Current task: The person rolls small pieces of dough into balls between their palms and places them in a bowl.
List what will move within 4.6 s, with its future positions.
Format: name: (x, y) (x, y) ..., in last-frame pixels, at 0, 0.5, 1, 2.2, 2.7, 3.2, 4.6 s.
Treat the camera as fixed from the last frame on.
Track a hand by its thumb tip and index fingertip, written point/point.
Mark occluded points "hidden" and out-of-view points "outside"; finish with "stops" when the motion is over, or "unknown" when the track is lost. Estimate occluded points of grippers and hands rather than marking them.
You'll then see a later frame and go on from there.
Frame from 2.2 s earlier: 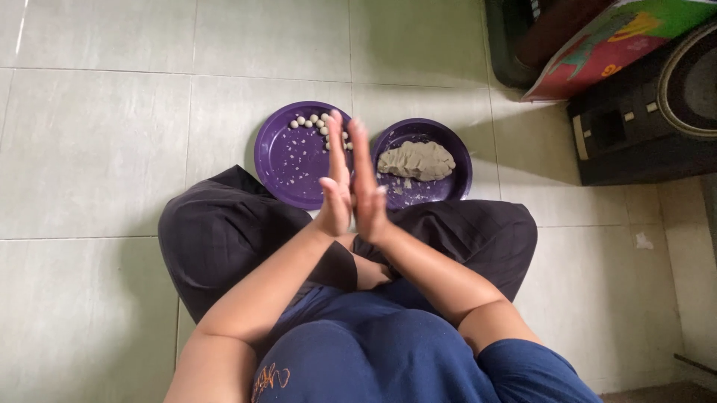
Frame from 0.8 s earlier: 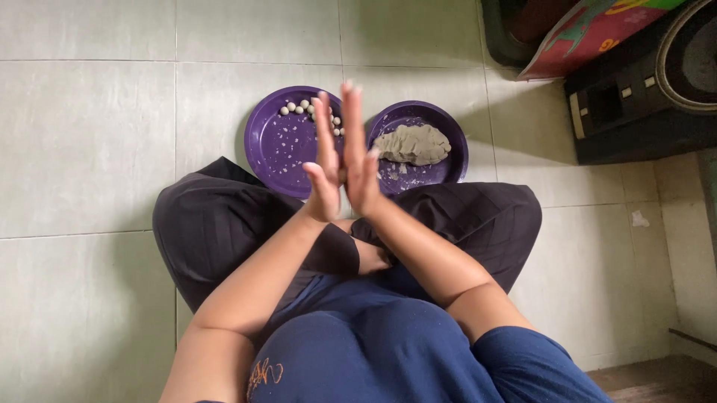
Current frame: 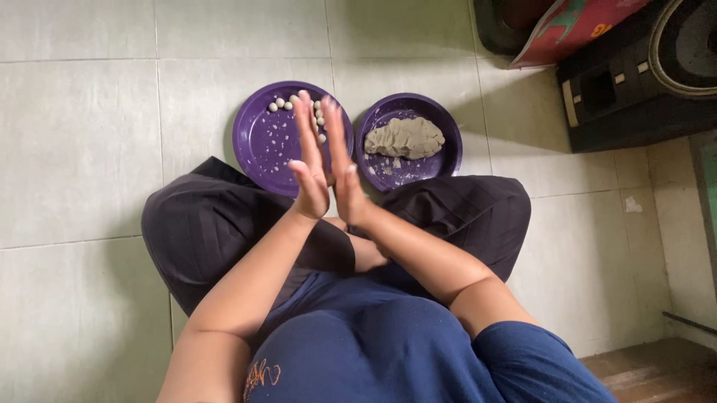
small dough ball: (329, 179) (304, 151) (267, 110) stops
small piece of dough: hidden hidden hidden hidden (383, 138) (360, 143) hidden
right hand: (353, 159)/(330, 100) (336, 155)/(329, 136) (346, 136)/(332, 130) (395, 142)/(394, 147) (391, 144)/(390, 138) (366, 145)/(360, 136) (352, 129)/(348, 79)

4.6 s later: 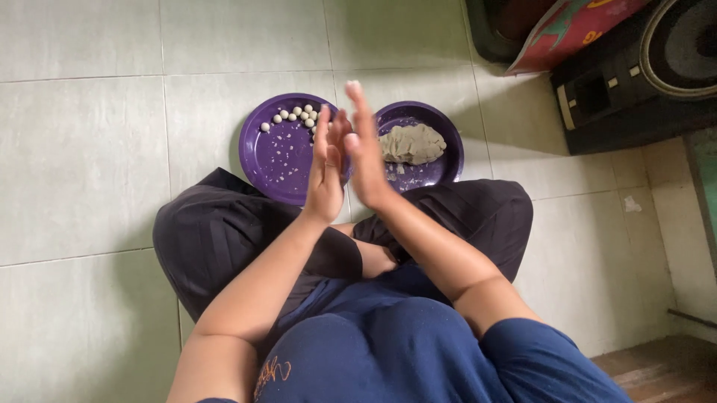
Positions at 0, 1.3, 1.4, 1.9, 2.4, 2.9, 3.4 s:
left hand: (330, 142)/(325, 107) (319, 146)/(313, 106) (326, 153)/(319, 112) (326, 152)/(320, 108) (319, 154)/(315, 107) (331, 170)/(326, 118) (322, 166)/(317, 112)
right hand: (349, 135)/(344, 88) (360, 158)/(335, 109) (368, 145)/(344, 99) (374, 140)/(347, 90) (365, 155)/(338, 110) (381, 143)/(357, 97) (373, 156)/(350, 101)

